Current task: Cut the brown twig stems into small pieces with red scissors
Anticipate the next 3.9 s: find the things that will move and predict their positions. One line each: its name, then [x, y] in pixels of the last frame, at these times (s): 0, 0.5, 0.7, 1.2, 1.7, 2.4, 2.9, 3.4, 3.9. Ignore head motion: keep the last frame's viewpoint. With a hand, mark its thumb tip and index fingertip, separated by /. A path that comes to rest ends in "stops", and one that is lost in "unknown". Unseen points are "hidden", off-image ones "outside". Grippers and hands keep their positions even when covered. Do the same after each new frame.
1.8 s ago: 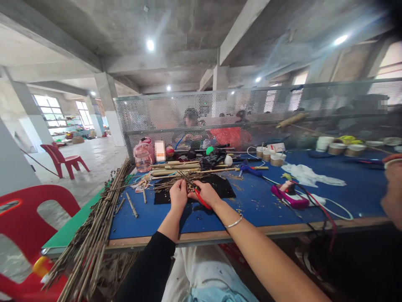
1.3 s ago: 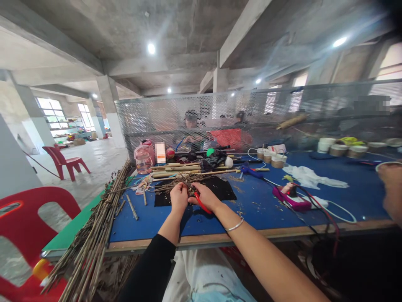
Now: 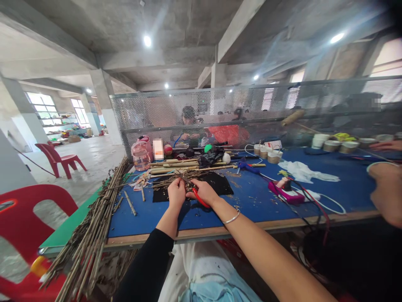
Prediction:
red-handled scissors: [197, 194] [196, 194] [197, 193] [206, 181] [208, 180] [206, 181] [207, 180] [217, 177] [218, 178]
bunch of thin brown twig stems: [163, 182] [163, 182] [163, 182] [163, 182] [171, 178] [174, 175] [175, 177] stops
left hand: [182, 181]/[186, 184] [184, 181]/[188, 184] [185, 182]/[188, 184] [182, 183]/[182, 180] [172, 178]/[172, 180] [173, 174]/[173, 173] [182, 178]/[183, 176] [190, 184]/[191, 183] [191, 184]/[192, 183]
right hand: [187, 195]/[188, 185] [187, 195]/[189, 186] [187, 194]/[190, 185] [199, 177]/[201, 172] [200, 175]/[202, 172] [199, 176]/[201, 172] [200, 175]/[203, 171] [210, 171]/[212, 169] [211, 172]/[215, 171]

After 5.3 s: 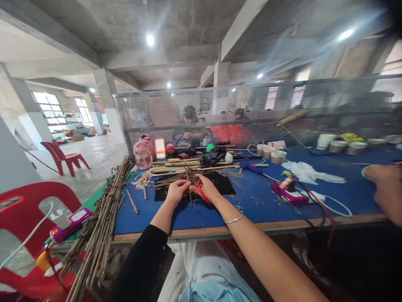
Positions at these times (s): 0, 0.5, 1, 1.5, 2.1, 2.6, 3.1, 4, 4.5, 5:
right hand: [190, 188]/[194, 177] [189, 188]/[192, 178] [189, 187]/[192, 181] [188, 191]/[192, 178] [189, 189]/[192, 183] [188, 192]/[192, 179] [189, 190]/[192, 184] stops

